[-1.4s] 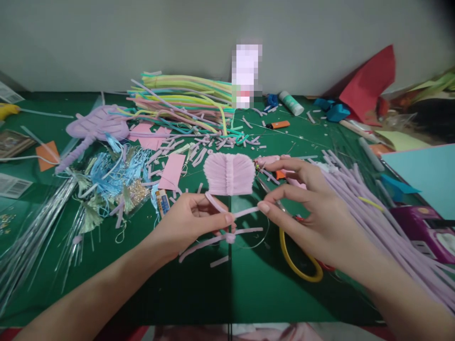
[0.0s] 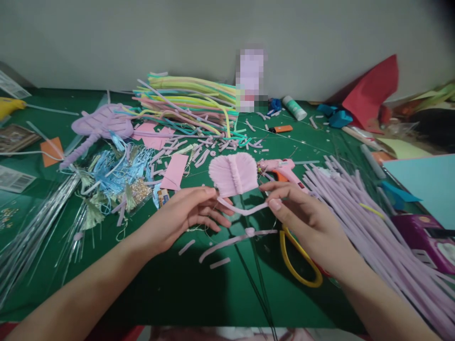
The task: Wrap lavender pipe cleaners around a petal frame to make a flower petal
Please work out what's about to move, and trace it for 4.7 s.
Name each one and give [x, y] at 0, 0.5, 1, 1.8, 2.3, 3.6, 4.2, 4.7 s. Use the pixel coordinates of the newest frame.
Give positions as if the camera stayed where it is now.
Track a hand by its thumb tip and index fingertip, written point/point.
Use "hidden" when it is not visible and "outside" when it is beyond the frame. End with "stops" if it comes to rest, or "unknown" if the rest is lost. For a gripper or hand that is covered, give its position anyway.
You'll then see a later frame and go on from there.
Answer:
lavender pipe cleaner petal on wire stem: [234, 175] [243, 185] stops
short lavender pipe cleaner: [244, 211] [246, 227] [245, 226] [244, 226] [243, 218] [241, 223] [251, 224] [251, 218]
left hand: [220, 191]/[228, 207] [231, 216]/[238, 226] [225, 209]/[223, 214] [215, 211]/[220, 214] [215, 202]/[213, 210] [228, 226]/[221, 210] [232, 217]/[222, 210] [233, 213]/[224, 208]
right hand: [269, 201]/[267, 208] [248, 227]/[247, 220] [247, 227]/[247, 222] [245, 230]/[246, 222] [242, 220]/[241, 213] [245, 227]/[237, 215] [280, 211]/[250, 209] [259, 200]/[256, 189]

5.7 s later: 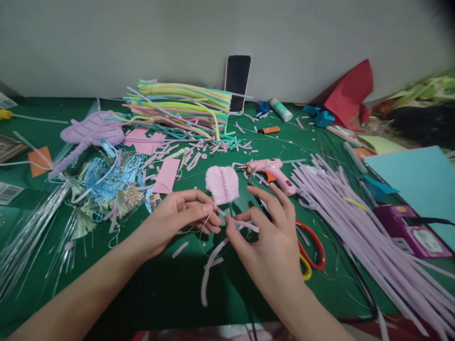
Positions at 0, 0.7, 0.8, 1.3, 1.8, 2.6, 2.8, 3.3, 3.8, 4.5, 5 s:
lavender pipe cleaner petal on wire stem: [223, 185] [269, 134] [263, 136] [246, 155] [246, 160] [255, 178] [238, 165] [242, 144] [220, 161] [240, 159] [222, 156]
short lavender pipe cleaner: [237, 223] [260, 174] [252, 177] [221, 188] [217, 194] [237, 213] [229, 200] [237, 185] [222, 199] [244, 198] [229, 191]
long curved lavender pipe cleaner: [213, 256] [245, 213] [236, 215] [171, 261] [200, 239] stops
left hand: [215, 206]/[214, 209] [225, 223]/[235, 211] [230, 233]/[235, 228] [230, 224]/[222, 224] [231, 226]/[226, 222] [229, 216]/[225, 224] [218, 200]/[219, 208] [197, 192]/[214, 195] [228, 216]/[221, 203] [225, 200]/[217, 200] [213, 193]/[202, 195]
right hand: [233, 218]/[237, 226] [247, 194]/[236, 189] [240, 198]/[232, 195] [226, 201]/[230, 206] [222, 202]/[237, 209] [225, 210]/[230, 216] [236, 194]/[227, 196] [240, 184]/[238, 184] [229, 190]/[223, 203] [219, 194]/[205, 174] [253, 175]/[237, 189]

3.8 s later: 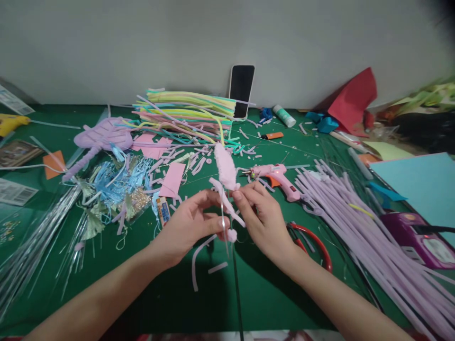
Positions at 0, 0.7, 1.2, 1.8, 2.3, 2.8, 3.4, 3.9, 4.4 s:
lavender pipe cleaner petal on wire stem: [225, 167] [245, 165] [228, 162] [236, 161] [234, 172] [232, 175] [234, 191] [222, 184] [221, 185]
short lavender pipe cleaner: [227, 204] [249, 203] [235, 195] [232, 196] [232, 195] [229, 195] [227, 214] [219, 209] [220, 209]
left hand: [234, 220]/[226, 207] [231, 204]/[222, 204] [219, 198]/[208, 199] [222, 203]/[213, 196] [218, 196]/[214, 193] [217, 195]/[215, 196] [231, 222]/[216, 212] [231, 213]/[228, 207] [226, 210]/[223, 213]
right hand: [234, 194]/[228, 207] [224, 198]/[211, 178] [258, 180]/[242, 193] [233, 199]/[233, 199] [232, 198]/[229, 200] [230, 198]/[228, 204] [225, 220]/[221, 223] [232, 202]/[233, 212] [236, 203]/[237, 210]

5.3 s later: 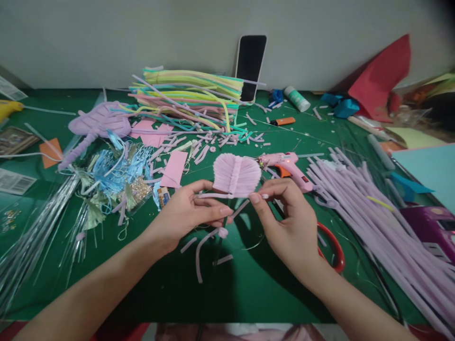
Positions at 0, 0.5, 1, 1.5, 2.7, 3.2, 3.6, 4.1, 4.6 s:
left hand: [234, 209]/[222, 193] [232, 203]/[222, 202] [225, 202]/[214, 198] [222, 204]/[221, 209] [229, 204]/[213, 171] [239, 212]/[223, 187] [235, 211]/[226, 192] [242, 223]/[233, 200] [245, 222]/[234, 199]
right hand: [254, 194]/[262, 198] [241, 201]/[243, 200] [255, 197]/[250, 200] [252, 200]/[247, 202] [246, 199]/[240, 202] [244, 196]/[242, 197] [251, 197]/[272, 179] [234, 210]/[226, 197] [235, 202]/[227, 192]

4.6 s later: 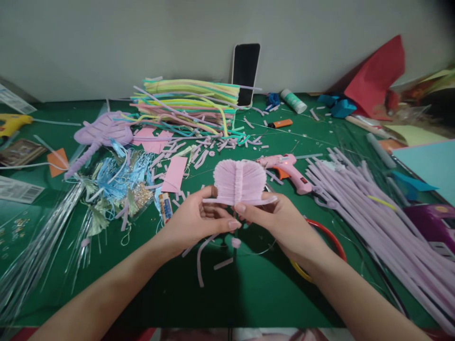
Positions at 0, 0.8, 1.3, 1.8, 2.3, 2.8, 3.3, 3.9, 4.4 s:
lavender pipe cleaner petal on wire stem: [240, 182] [244, 179] [243, 177] [240, 176] [242, 173] [237, 168] [245, 153] [242, 158] [241, 160]
short lavender pipe cleaner: [238, 203] [243, 202] [242, 200] [240, 198] [239, 199] [227, 207] [251, 180] [247, 180] [248, 183]
left hand: [244, 225]/[233, 203] [220, 192]/[214, 204] [219, 192]/[215, 201] [219, 192]/[213, 201] [208, 170]/[219, 184] [241, 195]/[251, 180] [249, 186]/[244, 163] [254, 191]/[248, 157] [257, 185]/[248, 162]
right hand: [233, 205]/[225, 196] [239, 205]/[240, 210] [239, 202]/[238, 208] [238, 202]/[239, 206] [240, 198]/[239, 210] [234, 200]/[223, 206] [279, 178]/[262, 186] [263, 182]/[260, 189] [269, 182]/[257, 186]

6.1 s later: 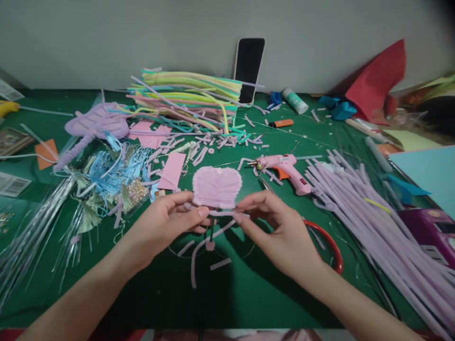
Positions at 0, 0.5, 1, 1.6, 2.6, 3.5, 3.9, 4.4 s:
lavender pipe cleaner petal on wire stem: [217, 188] [210, 176] [199, 173] hidden [192, 179] [201, 184] stops
short lavender pipe cleaner: [217, 213] [217, 198] [214, 191] hidden [208, 197] [212, 205] [213, 200] [215, 202]
red and yellow handled scissors: [301, 224] [301, 224] [291, 221] [264, 222] [262, 198] [267, 199] [307, 198] [279, 222]
left hand: [212, 210]/[211, 205] [213, 187]/[213, 183] [207, 182]/[208, 171] unknown
right hand: [235, 215]/[238, 210] [239, 194]/[240, 182] [307, 246]/[304, 214] [265, 232]/[280, 201] [272, 207]/[273, 184] [286, 201]/[282, 196] [296, 218]/[306, 196] [285, 247]/[284, 203]

